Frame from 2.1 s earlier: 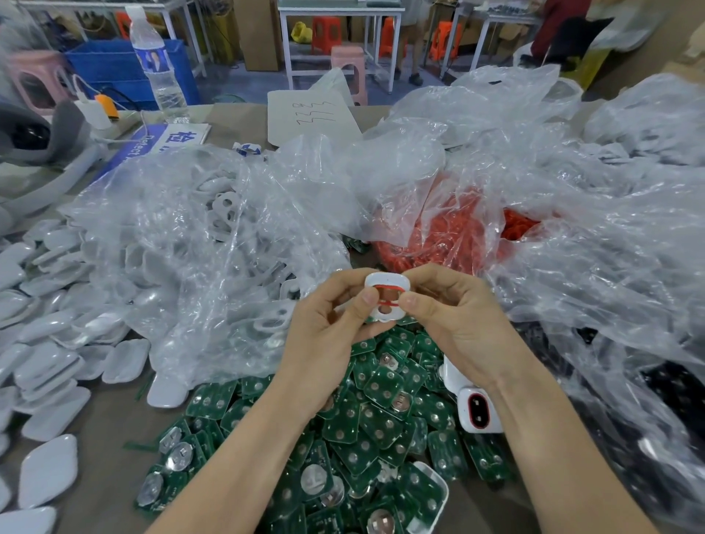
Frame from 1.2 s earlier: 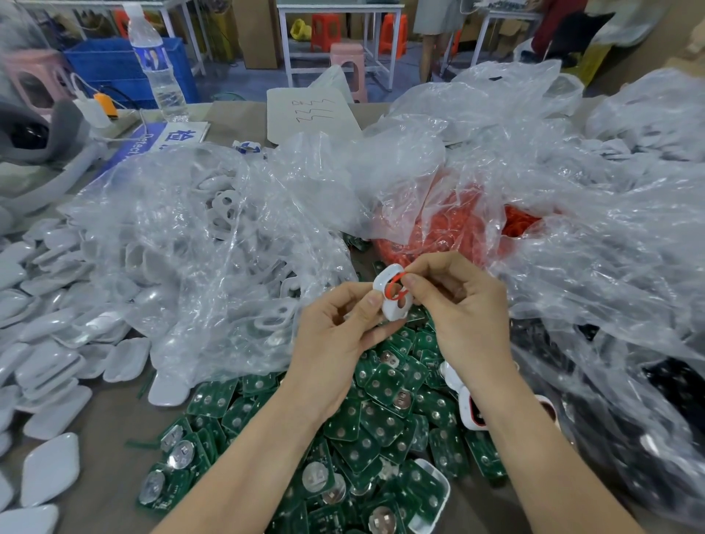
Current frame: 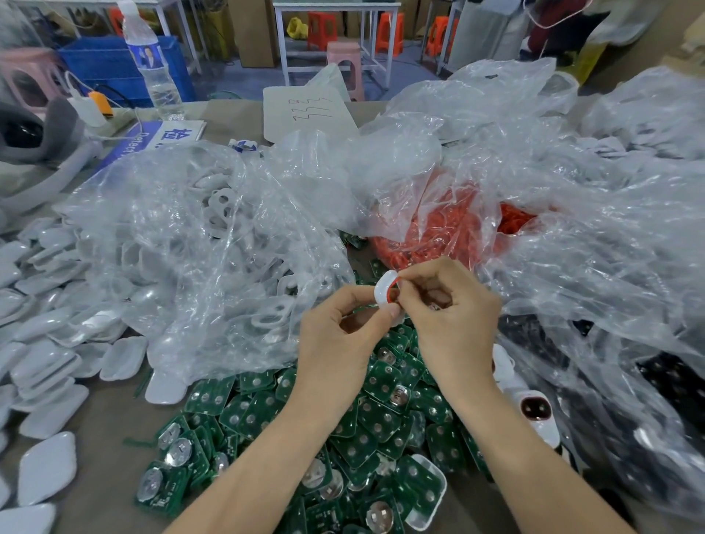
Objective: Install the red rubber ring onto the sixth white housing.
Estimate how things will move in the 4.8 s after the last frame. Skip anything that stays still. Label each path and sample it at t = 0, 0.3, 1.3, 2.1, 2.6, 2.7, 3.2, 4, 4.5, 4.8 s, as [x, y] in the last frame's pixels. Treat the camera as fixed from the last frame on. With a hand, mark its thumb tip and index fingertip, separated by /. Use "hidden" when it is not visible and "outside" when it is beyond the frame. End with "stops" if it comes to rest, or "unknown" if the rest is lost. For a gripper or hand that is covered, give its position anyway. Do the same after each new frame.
white plastic housing: [388, 295] [386, 295] [391, 300] [369, 306] [369, 304] [370, 308] stops
red rubber ring: [393, 291] [391, 290] [385, 287] [373, 290] stops
left hand: [398, 308]/[403, 299] [392, 301]/[399, 290] [386, 300]/[397, 293] [357, 278]/[386, 289] [356, 279]/[382, 287] [359, 280]/[384, 292] [355, 281]/[383, 286] stops
right hand: [402, 282]/[398, 277] [399, 278]/[397, 273] [403, 281]/[396, 274] [375, 300]/[375, 274] [377, 296]/[379, 284] [377, 296]/[379, 289] [381, 292]/[378, 274] [377, 297]/[370, 275] stops

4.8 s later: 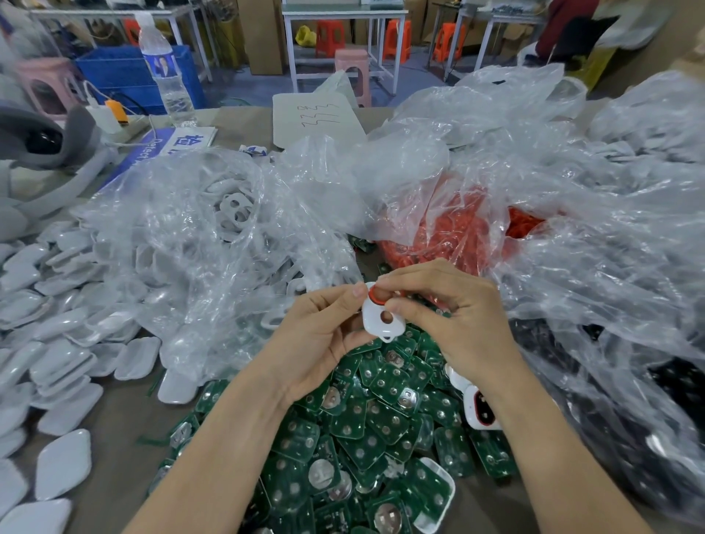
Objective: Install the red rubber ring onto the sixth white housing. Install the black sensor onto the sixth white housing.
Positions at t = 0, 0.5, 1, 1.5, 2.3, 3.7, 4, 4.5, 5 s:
white plastic housing: [383, 312] [378, 311] [386, 323] [384, 318] [381, 310] [387, 301] [394, 299] [389, 302] [380, 284]
red rubber ring: [381, 294] [378, 294] [386, 308] [384, 308] [380, 299] [390, 290] [398, 286] [391, 290] [376, 278]
black oval sensor: hidden hidden hidden hidden hidden hidden hidden [525, 301] [377, 279]
left hand: [363, 288]/[391, 293] [368, 297]/[388, 296] [383, 301]/[402, 302] [377, 304]/[392, 304] [382, 307]/[380, 296] [376, 299]/[397, 293] [384, 301]/[397, 269] [380, 291]/[396, 277] [394, 297]/[380, 255]
right hand: [386, 301]/[380, 276] [383, 301]/[377, 261] [402, 312]/[385, 305] [391, 309]/[382, 302] [387, 304]/[381, 292] [648, 185]/[653, 208] [688, 437]/[686, 442] [502, 308]/[507, 285] [384, 283]/[386, 259]

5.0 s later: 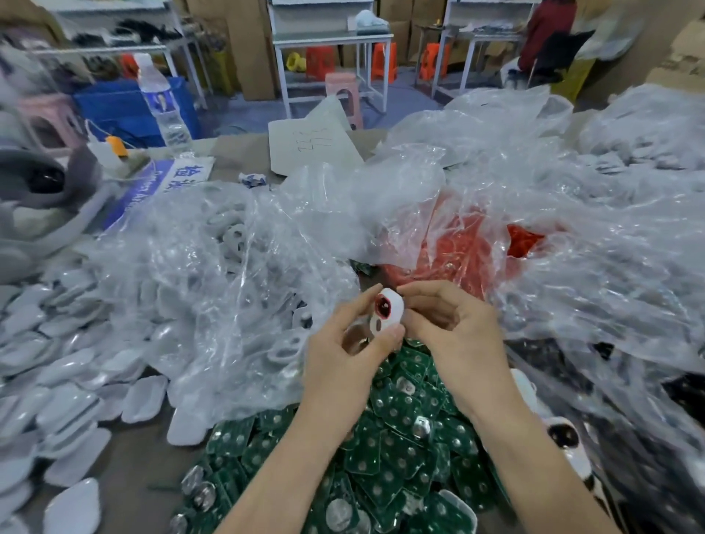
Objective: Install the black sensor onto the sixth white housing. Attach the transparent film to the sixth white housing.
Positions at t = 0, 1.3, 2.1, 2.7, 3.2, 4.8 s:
white plastic housing: [387, 313] [379, 319] [388, 325] [388, 316] [397, 351] [381, 342]
red rubber ring: [382, 306] [386, 316] [397, 321] [399, 316] [402, 344] [382, 331]
black oval sensor: [383, 307] [387, 316] [397, 321] [399, 316] [402, 344] [382, 331]
left hand: [401, 325]/[385, 283] [400, 335]/[396, 296] [406, 339]/[405, 296] [403, 333]/[403, 285] [393, 335]/[403, 314] [382, 329]/[389, 328]
right hand: [390, 311]/[392, 288] [395, 319]/[384, 293] [388, 327]/[399, 277] [399, 326]/[397, 292] [404, 359]/[399, 353] [541, 197]/[538, 196]

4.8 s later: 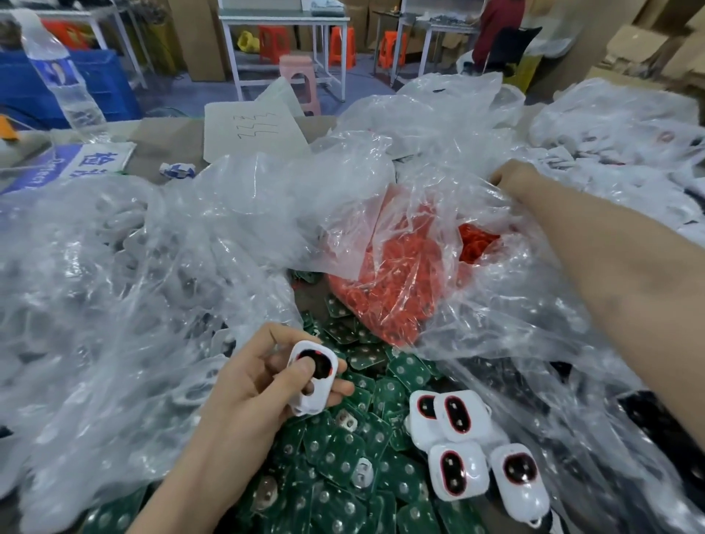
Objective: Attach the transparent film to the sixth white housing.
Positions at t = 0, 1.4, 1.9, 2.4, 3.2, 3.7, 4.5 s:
white plastic housing: [312, 378] [271, 345] [282, 349] [288, 356] [299, 358] [307, 357] [318, 362]
black oval sensor: [314, 363] [261, 335] [272, 342] [277, 352] [287, 356] [295, 354] [306, 359]
small white button: hidden [283, 361] [306, 351] [312, 357] [308, 358] [316, 356] hidden
left hand: [314, 361]/[322, 359] [269, 335]/[281, 316] [285, 347]/[293, 326] [295, 352]/[293, 332] [306, 352]/[301, 339] [308, 353]/[309, 341] [315, 361]/[325, 342]
right hand: [495, 192]/[492, 191] [286, 366]/[282, 346] [301, 360]/[297, 348] [311, 356]/[306, 343] [305, 355]/[307, 351] [312, 354]/[333, 314] [322, 353]/[313, 340]

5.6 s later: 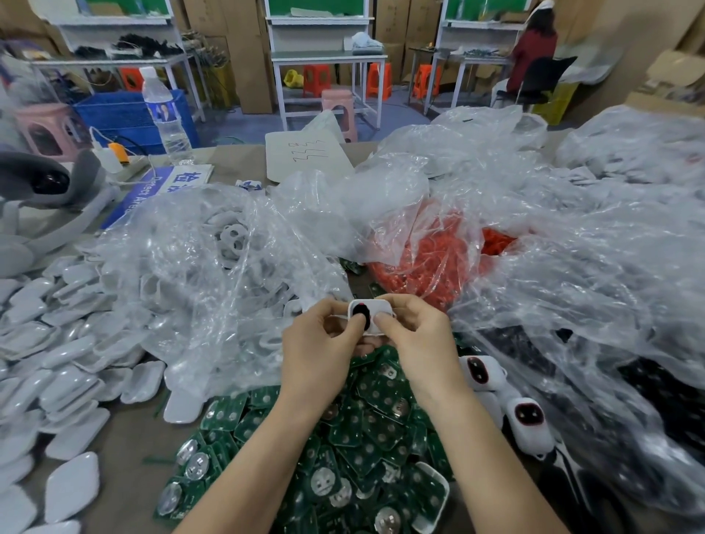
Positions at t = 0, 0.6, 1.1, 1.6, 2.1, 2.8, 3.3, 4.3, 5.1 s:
white plastic housing: [371, 316] [370, 319] [375, 331] [374, 330] [374, 328] [373, 329] [374, 330] [378, 336] [379, 338]
black oval sensor: [360, 316] [360, 321] [368, 335] [367, 334] [366, 333] [366, 333] [365, 334] [368, 339] [372, 340]
translucent film piece: hidden hidden hidden hidden hidden hidden [409, 287] [389, 330] [378, 337]
left hand: [362, 312]/[363, 314] [365, 319]/[363, 318] [369, 329]/[388, 316] [367, 329]/[383, 318] [365, 324]/[380, 318] [361, 321]/[378, 318] [359, 323]/[378, 321] [358, 346]/[388, 327] [363, 343]/[389, 326]
right hand: [376, 313]/[373, 300] [376, 313]/[371, 300] [380, 320]/[377, 307] [453, 219]/[445, 218] [361, 230]/[356, 227] [401, 220]/[404, 204] [416, 301]/[421, 294] [386, 316]/[376, 310] [371, 322]/[373, 312]

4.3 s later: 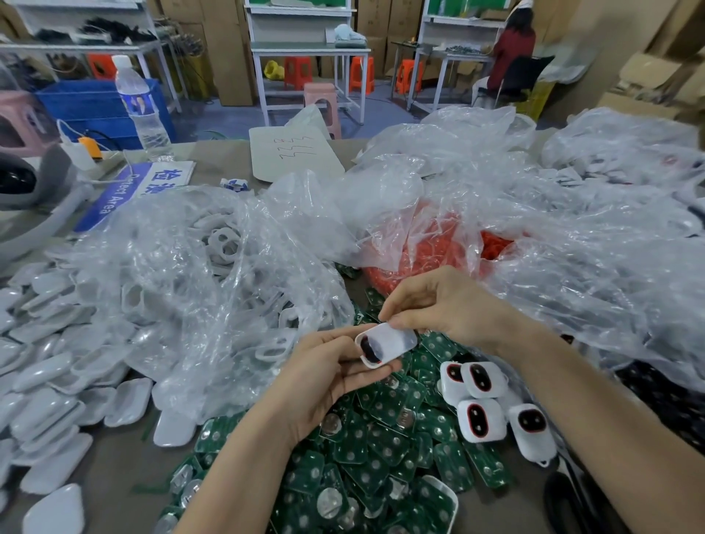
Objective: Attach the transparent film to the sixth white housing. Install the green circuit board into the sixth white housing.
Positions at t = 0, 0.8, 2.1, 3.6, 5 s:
white plastic housing: [380, 346] [382, 348] [355, 332] [370, 345] [373, 348]
translucent film piece: [392, 340] [381, 348] [355, 332] [370, 345] [373, 348]
left hand: [360, 357]/[390, 336] [365, 354]/[392, 335] [349, 333]/[360, 319] [383, 376]/[383, 328] [382, 372]/[385, 332]
right hand: [389, 325]/[379, 320] [373, 332]/[375, 321] [376, 420]/[362, 394] [396, 309]/[393, 290] [396, 324]/[389, 302]

